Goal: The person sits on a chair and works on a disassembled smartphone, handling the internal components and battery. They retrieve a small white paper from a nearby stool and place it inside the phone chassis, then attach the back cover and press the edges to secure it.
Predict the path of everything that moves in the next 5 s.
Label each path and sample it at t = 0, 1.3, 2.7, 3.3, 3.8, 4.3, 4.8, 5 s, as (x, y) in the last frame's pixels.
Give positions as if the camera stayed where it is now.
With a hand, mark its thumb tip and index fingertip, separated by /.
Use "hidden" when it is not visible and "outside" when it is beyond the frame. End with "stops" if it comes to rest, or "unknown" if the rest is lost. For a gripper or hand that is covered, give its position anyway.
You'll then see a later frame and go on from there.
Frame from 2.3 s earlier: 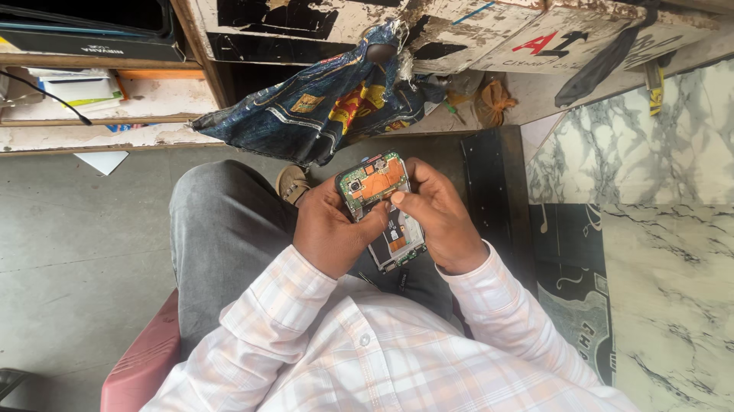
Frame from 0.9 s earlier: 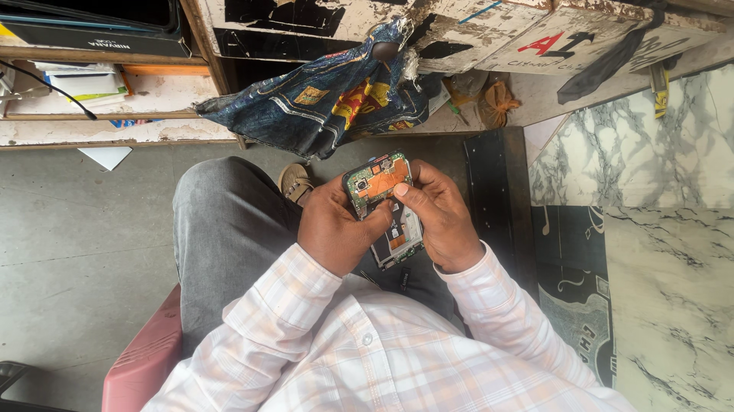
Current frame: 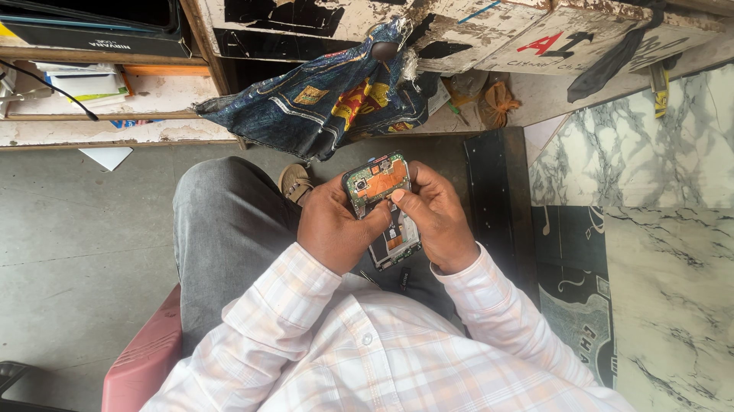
left hand: (389, 204)/(390, 189) (394, 202)/(396, 185) (395, 203)/(396, 185) (401, 208)/(404, 191) (398, 207)/(402, 186) stops
right hand: (395, 194)/(387, 186) (405, 197)/(401, 195) (408, 198)/(402, 197) (409, 197)/(402, 194) (411, 196)/(403, 191) (409, 199)/(403, 192) stops

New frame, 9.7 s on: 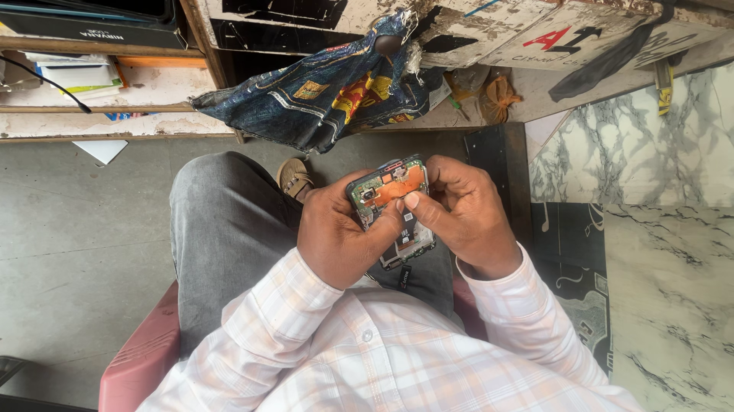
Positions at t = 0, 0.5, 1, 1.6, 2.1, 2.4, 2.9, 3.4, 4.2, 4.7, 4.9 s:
right hand: (410, 198)/(406, 194) (407, 201)/(399, 197) (409, 203)/(406, 195) (413, 198)/(404, 191) (411, 204)/(402, 194) (408, 203)/(429, 152) (415, 202)/(424, 190) (415, 208)/(422, 195) (412, 214)/(394, 181) (414, 216)/(397, 189) (416, 215)/(407, 163)

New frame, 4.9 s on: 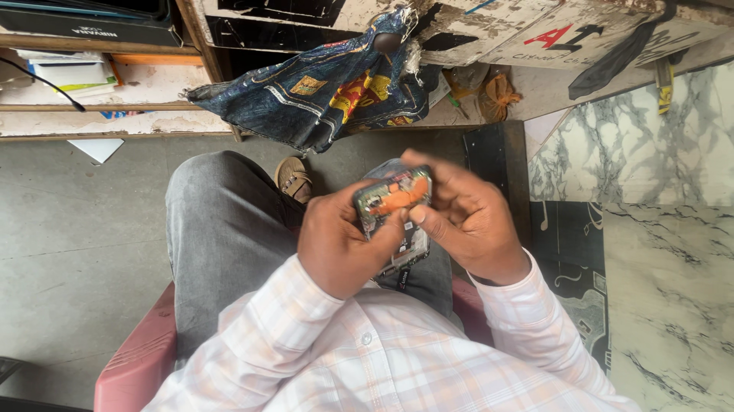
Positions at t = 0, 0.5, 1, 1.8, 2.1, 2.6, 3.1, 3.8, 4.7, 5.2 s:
disassembled smartphone chassis: (396, 216) (397, 221) (398, 221) (384, 206) (388, 205) (390, 207) (392, 213) (391, 225) stops
left hand: (402, 216)/(404, 191) (406, 225)/(408, 194) (404, 222)/(404, 200) (377, 181)/(388, 169) (387, 184)/(395, 168) (388, 190)/(397, 176) (377, 199)/(389, 197) (387, 232)/(361, 227) (393, 226)/(380, 218) (390, 228)/(372, 218)
right hand: (418, 213)/(410, 161) (422, 213)/(430, 203) (418, 213)/(427, 200) (398, 218)/(394, 178) (403, 204)/(400, 182) (401, 198)/(407, 200) (403, 205)/(410, 214) (390, 230)/(422, 231) stops

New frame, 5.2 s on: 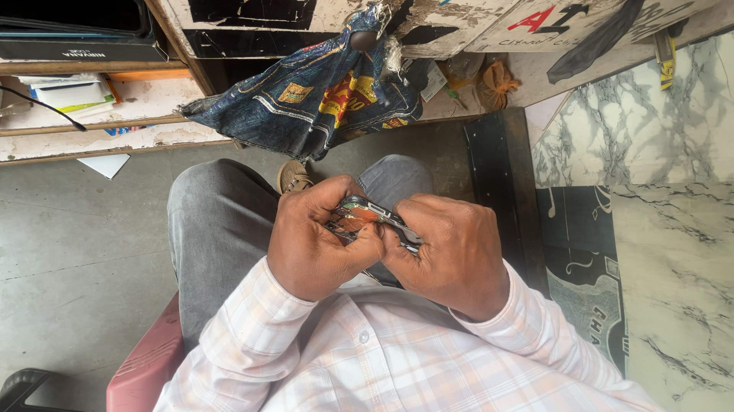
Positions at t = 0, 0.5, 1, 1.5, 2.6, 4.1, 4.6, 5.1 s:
disassembled smartphone chassis: (376, 224) (376, 222) (375, 220) (375, 220) (372, 219) (386, 223) (376, 214) (348, 209)
left hand: (378, 233)/(359, 223) (374, 231)/(364, 220) (376, 230)/(364, 219) (377, 229)/(364, 219) (375, 228)/(364, 214) (361, 202)/(368, 200) (376, 212)/(363, 191) (352, 219)/(344, 190)
right hand: (382, 231)/(407, 232) (384, 227)/(406, 231) (385, 225)/(407, 229) (381, 225)/(402, 227) (381, 225)/(406, 228) (398, 226)/(397, 208) (391, 216)/(396, 206) (369, 207)/(373, 201)

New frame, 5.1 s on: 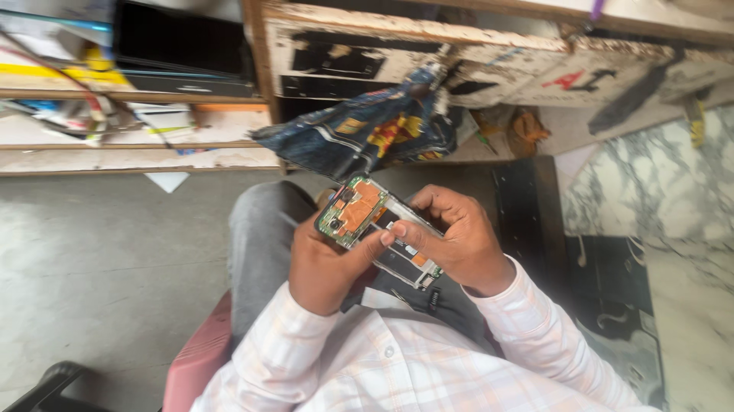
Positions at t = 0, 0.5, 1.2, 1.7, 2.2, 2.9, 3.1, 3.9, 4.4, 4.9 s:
disassembled smartphone chassis: (383, 231) (379, 236) (231, 332) (256, 320) (341, 346) (177, 342) (197, 336) (245, 258) (273, 279) (281, 283)
white-labelled phone battery: hidden (231, 179) (231, 179) (231, 179) (294, 169) (311, 187) (323, 172) (349, 209) (323, 301) (310, 311)
dark grey plastic stool: hidden (110, 203) (110, 203) (110, 203) (175, 233) (190, 224) (202, 210) outside stops
left hand: (388, 239)/(380, 215) (379, 227)/(379, 210) (216, 325)/(206, 306) (238, 312)/(232, 297) (342, 337)/(346, 318) (162, 329)/(162, 307) (189, 323)/(186, 299) (232, 244)/(225, 218) (254, 259)/(253, 236) (250, 261)/(268, 220)
right hand: (401, 229)/(403, 225) (415, 232)/(410, 226) (349, 235)/(346, 212) (313, 220)/(312, 196) (317, 180)/(334, 161) (331, 191)/(320, 187) (346, 178)/(336, 172) (394, 209)/(388, 200) (378, 292)/(373, 270) (367, 303)/(364, 279)

